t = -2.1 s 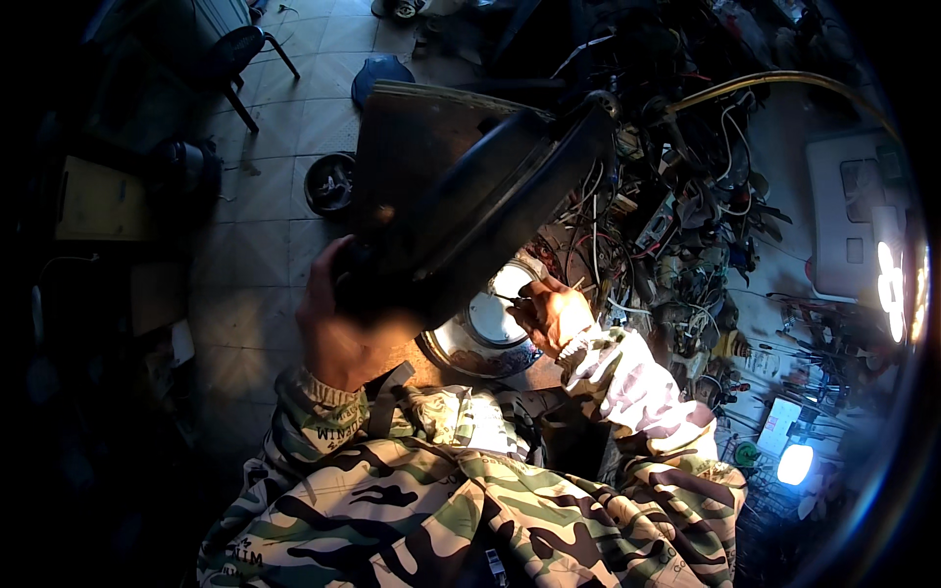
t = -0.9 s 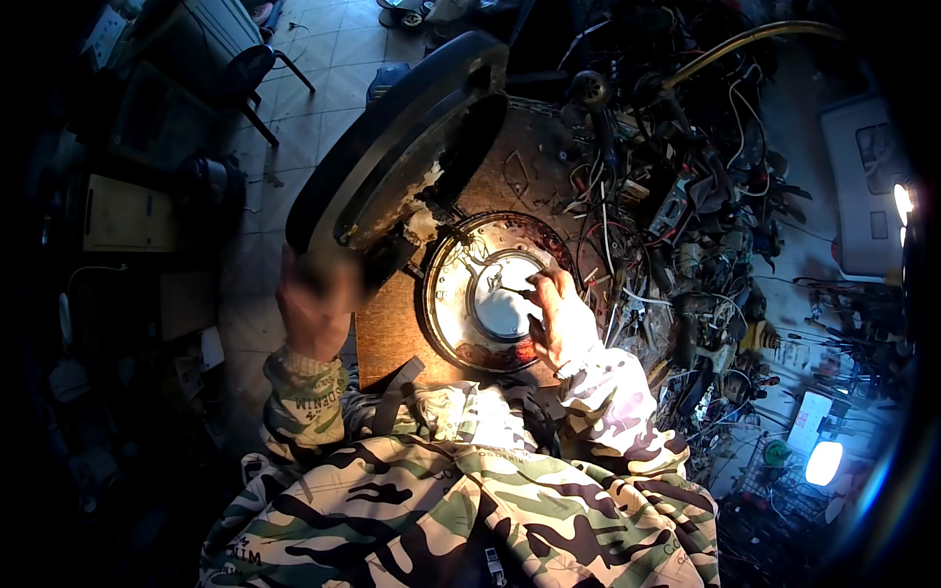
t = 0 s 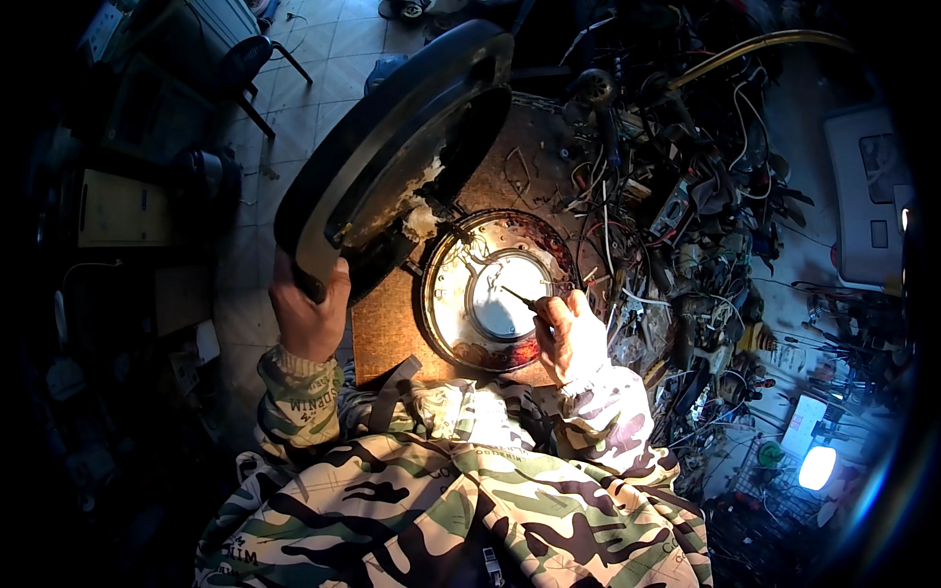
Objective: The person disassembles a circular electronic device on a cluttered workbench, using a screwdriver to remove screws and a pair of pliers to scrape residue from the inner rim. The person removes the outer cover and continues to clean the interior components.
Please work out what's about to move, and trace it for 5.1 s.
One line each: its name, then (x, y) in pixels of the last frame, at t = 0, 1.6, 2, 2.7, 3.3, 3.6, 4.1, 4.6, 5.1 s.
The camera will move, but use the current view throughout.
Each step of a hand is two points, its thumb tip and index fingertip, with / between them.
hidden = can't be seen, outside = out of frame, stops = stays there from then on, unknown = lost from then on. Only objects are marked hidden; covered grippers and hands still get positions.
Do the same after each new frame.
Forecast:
black plastic appliance cover with handle: (394, 156) (468, 228) (476, 219) (464, 198) (459, 198) (444, 191) (420, 161) (415, 162) (408, 162)
black-handled screwdriver: (529, 303) (513, 291) (512, 288) (510, 284) (512, 281) (504, 278) (514, 286) (510, 286) (522, 293)
left hand: (340, 262)/(321, 238) (390, 300)/(336, 235) (404, 293)/(343, 228) (386, 270)/(346, 218) (396, 277)/(341, 217) (373, 266)/(338, 216) (358, 262)/(326, 212) (350, 264)/(325, 221) (342, 269)/(315, 225)
right hand: (543, 322)/(541, 308) (502, 310)/(508, 304) (517, 303)/(526, 297) (521, 296)/(534, 299) (512, 286)/(528, 280) (525, 299)/(521, 295) (524, 298)/(521, 272) (529, 313)/(522, 274) (545, 315)/(533, 292)

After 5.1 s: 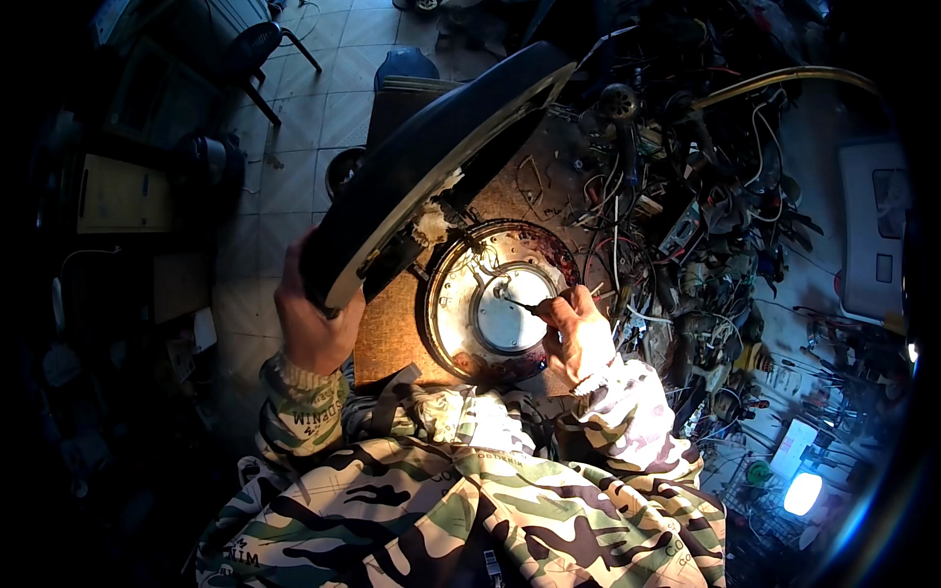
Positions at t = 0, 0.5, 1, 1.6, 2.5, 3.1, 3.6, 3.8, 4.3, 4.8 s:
black plastic appliance cover with handle: (426, 171) (421, 171) (417, 171) (437, 182) (491, 242) (487, 220) (471, 199) (471, 193) (470, 186) (456, 180)
black-handled screwdriver: (531, 307) (529, 262) (526, 263) (514, 252) hidden hidden (509, 238) (517, 237) (521, 239) (542, 255)
left hand: (353, 277)/(327, 230) (347, 278)/(328, 233) (348, 281)/(333, 245) (361, 283)/(330, 230) (413, 303)/(363, 235) (411, 293)/(358, 228) (385, 273)/(357, 227) (389, 273)/(362, 226) (388, 273)/(366, 227) (386, 271)/(373, 226)
right hand: (552, 331)/(543, 307) (537, 286)/(543, 261) (538, 283)/(535, 259) (531, 265)/(523, 243) (518, 261)/(519, 247) (506, 247)/(517, 237) (529, 247)/(526, 216) (516, 238)/(529, 221) (534, 252)/(530, 232) (566, 280)/(554, 252)

